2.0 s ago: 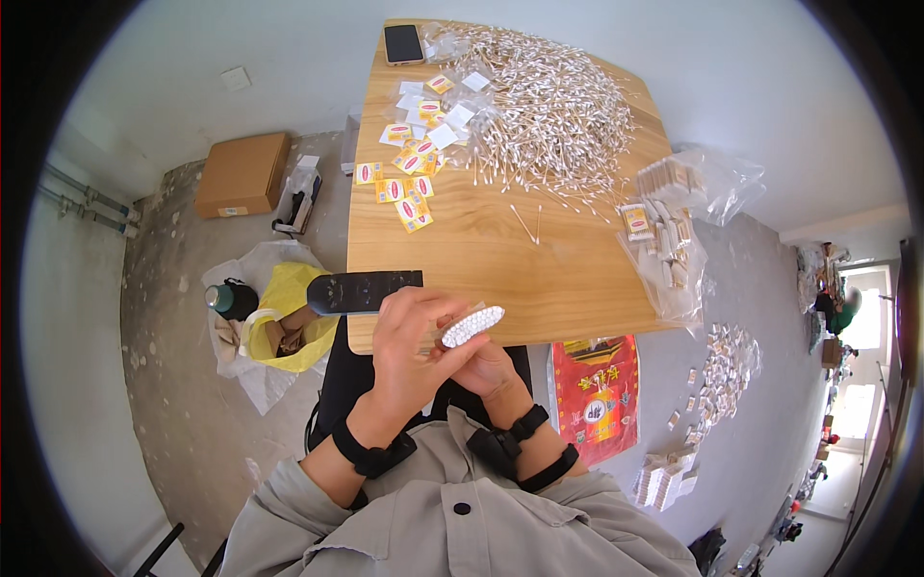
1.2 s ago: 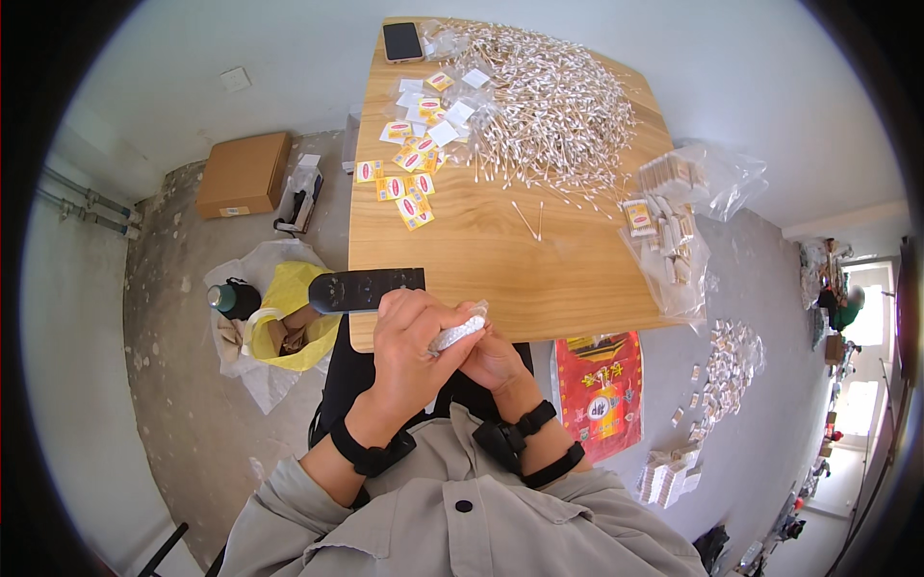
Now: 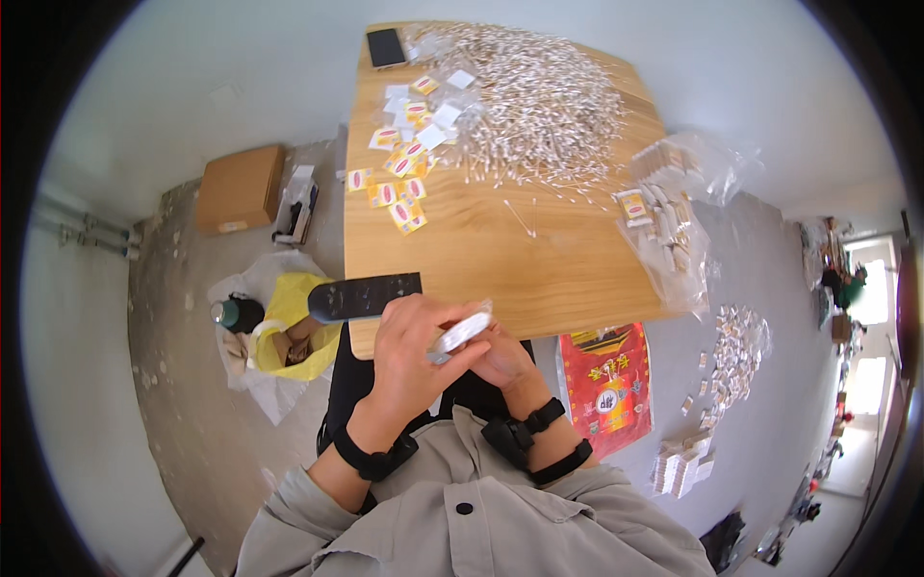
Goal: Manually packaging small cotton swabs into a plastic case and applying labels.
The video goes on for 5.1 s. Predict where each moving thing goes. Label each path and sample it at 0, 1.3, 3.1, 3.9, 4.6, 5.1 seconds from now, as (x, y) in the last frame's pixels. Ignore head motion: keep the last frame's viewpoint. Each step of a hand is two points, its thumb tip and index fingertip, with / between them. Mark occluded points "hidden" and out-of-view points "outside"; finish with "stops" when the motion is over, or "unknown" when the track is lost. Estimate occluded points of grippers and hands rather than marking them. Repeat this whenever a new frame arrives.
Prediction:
filled pack of cotton swabs: (462, 332) (622, 201) stops
small clear plastic bag: hidden hidden hidden hidden (504, 129) (398, 287)
left hand: (477, 337)/(464, 320) (402, 335)/(399, 326) (429, 325)/(394, 272) (421, 327)/(386, 273) (423, 326)/(391, 273) (409, 290)/(411, 294)
right hand: (472, 328)/(455, 308) (633, 214)/(627, 213) (474, 188)/(485, 173) (453, 116)/(454, 117) (523, 143)/(519, 146) (419, 295)/(422, 289)

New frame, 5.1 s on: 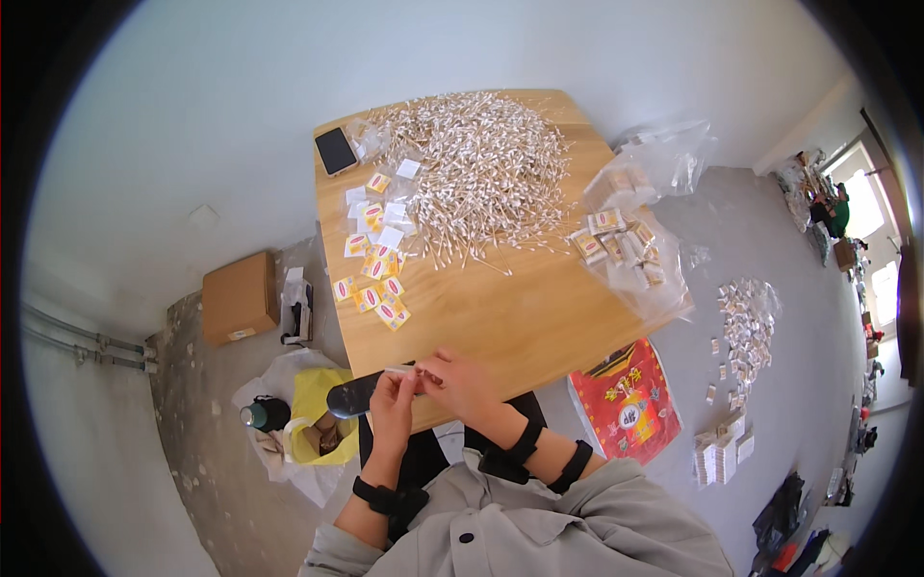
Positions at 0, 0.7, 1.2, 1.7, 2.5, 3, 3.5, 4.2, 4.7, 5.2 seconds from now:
small clear plastic bag: (403, 375) (393, 397) (412, 401) (400, 406) (405, 409) (318, 426) (330, 404) (343, 397) (353, 399) (353, 399)
left hand: (412, 375)/(415, 377) (402, 396)/(406, 400) (423, 403)/(422, 408) (419, 417)/(411, 415) (423, 424)/(400, 382) (330, 438)/(309, 409) (342, 423)/(326, 385) (400, 421)/(359, 374) (457, 374)/(430, 338) (472, 364)/(451, 324)
right hand: (421, 378)/(423, 372) (414, 410)/(417, 398) (434, 399)/(431, 398) (426, 401)/(422, 398) (421, 395)/(419, 404) (476, 357)/(467, 366) (473, 362)/(467, 365) (469, 359)/(464, 360) (497, 279)/(500, 269) (461, 252)/(480, 238)

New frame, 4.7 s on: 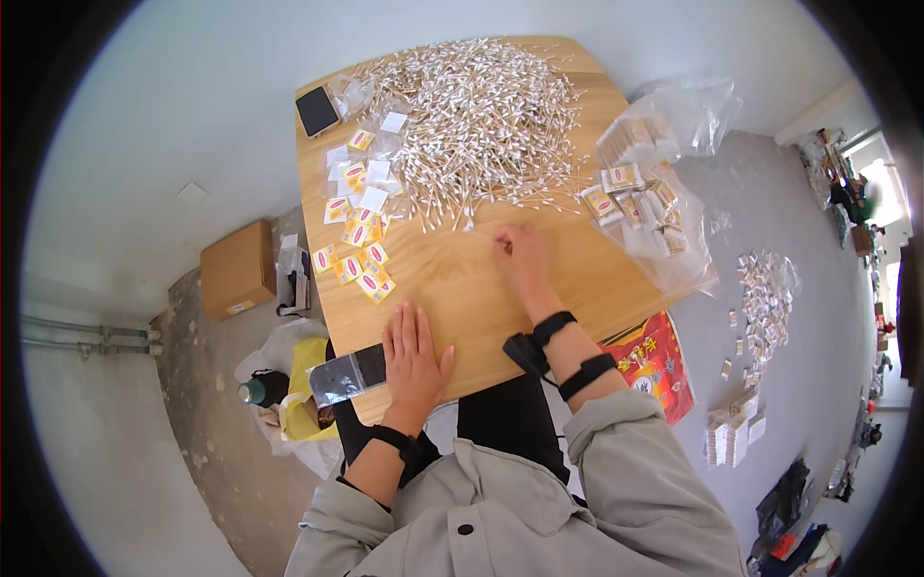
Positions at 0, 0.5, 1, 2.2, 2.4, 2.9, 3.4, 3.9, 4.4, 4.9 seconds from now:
bunch of cotton swabs: hidden hidden (468, 256) (453, 290) (454, 294) (461, 309) stops
left hand: (450, 350)/(419, 310) (467, 338)/(442, 294) (465, 338)/(443, 295) (463, 342)/(445, 304) (465, 348)/(444, 305) (474, 351)/(443, 288) (478, 347)/(440, 298) (482, 349)/(446, 299) unknown
right hand: (496, 242)/(500, 231) (455, 212)/(477, 196) (483, 268)/(487, 260) (461, 293)/(460, 288) (463, 307)/(458, 294) (471, 304)/(472, 296) (461, 280)/(463, 277) (458, 283)/(457, 278) (470, 306)/(472, 300) (476, 297)/(479, 294)

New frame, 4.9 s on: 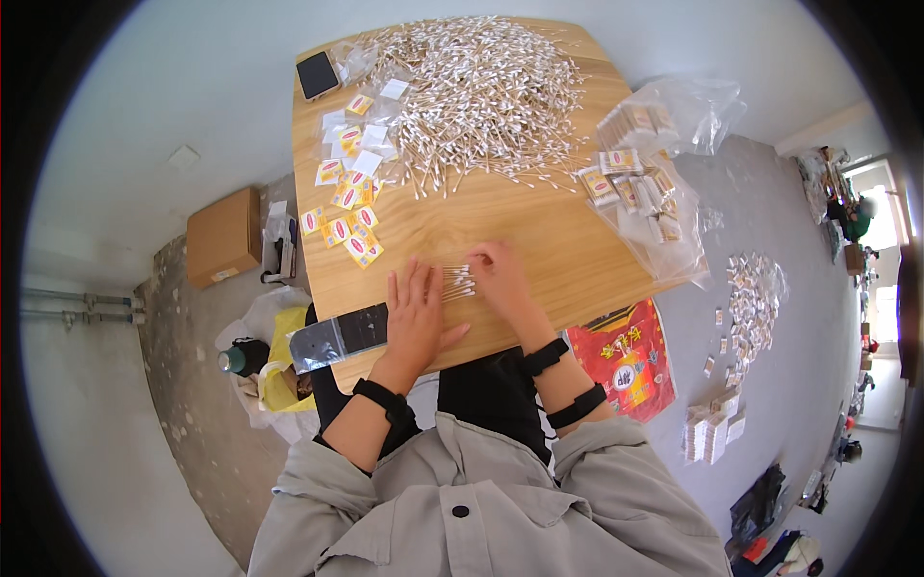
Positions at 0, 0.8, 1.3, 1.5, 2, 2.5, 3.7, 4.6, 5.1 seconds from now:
bunch of cotton swabs: (453, 281) (448, 285) (449, 294) (447, 296) (449, 294) hidden (446, 292) (415, 309) (404, 315)
right hand: (466, 267)/(468, 265) (491, 259)/(476, 242) (474, 259)/(461, 245) (434, 221)/(436, 206) (445, 219)/(444, 211) (461, 245)/(459, 240) (472, 258)/(458, 244) (443, 274)/(427, 263) (419, 283)/(411, 269)

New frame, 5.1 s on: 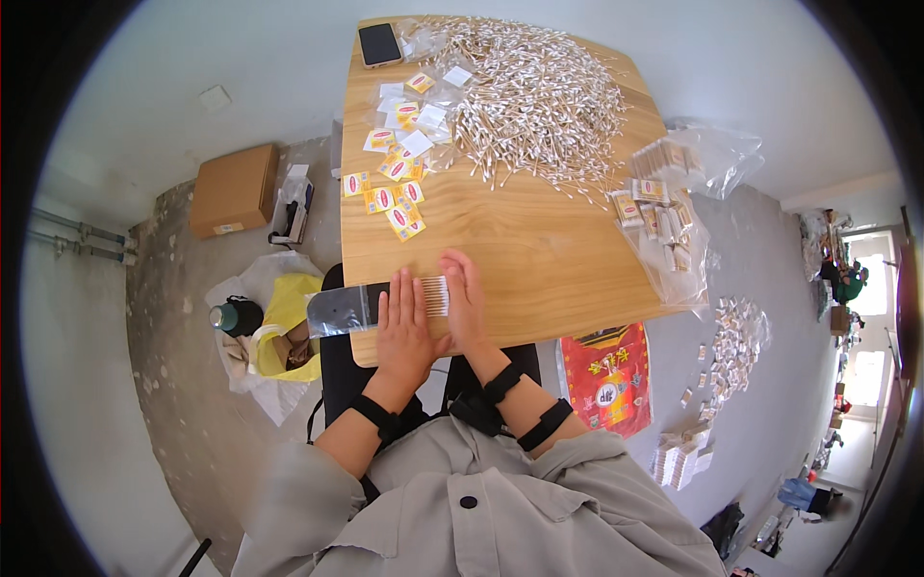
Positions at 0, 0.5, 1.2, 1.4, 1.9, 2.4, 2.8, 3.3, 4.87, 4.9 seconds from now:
bunch of cotton swabs: (432, 296) (426, 299) (422, 299) (416, 300) (420, 298) (413, 299) (402, 300) (395, 300) (366, 300) (367, 300)
left hand: (448, 335)/(414, 280) (453, 337)/(416, 280) (453, 339)/(417, 283) (434, 336)/(404, 278) (442, 332)/(416, 280) (436, 337)/(406, 282) (370, 318)/(356, 309) (388, 317)/(373, 278) (363, 308)/(354, 309) (364, 309)/(354, 309)
right hand: (455, 267)/(447, 252) (449, 269)/(451, 238) (450, 264)/(448, 237) (443, 264)/(442, 238) (439, 264)/(441, 238) (435, 265)/(438, 239) (432, 266)/(429, 239) (423, 267)/(419, 240) (388, 272)/(386, 245) (389, 273)/(385, 245)

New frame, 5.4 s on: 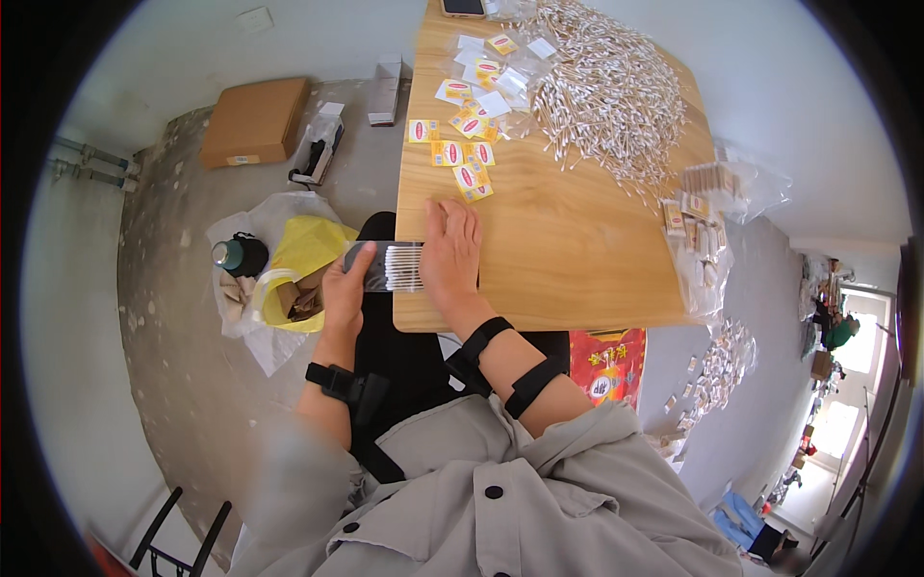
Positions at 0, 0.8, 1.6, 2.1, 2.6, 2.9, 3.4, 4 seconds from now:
yellow and white label card: (469, 177) (475, 172) (420, 281) (445, 250) (441, 259) (435, 265) (437, 260) (413, 267)
left hand: (366, 243)/(371, 246) (362, 250)/(370, 249) (414, 280)/(410, 277) (379, 255)/(357, 244) (372, 258)/(378, 259) stops
right hand: (432, 229)/(432, 201) (471, 182)/(490, 171) (428, 280)/(429, 251) (458, 252)/(458, 250) (455, 263)/(462, 259) (446, 269)/(455, 265) (450, 265)/(457, 260) (427, 267)/(435, 262)

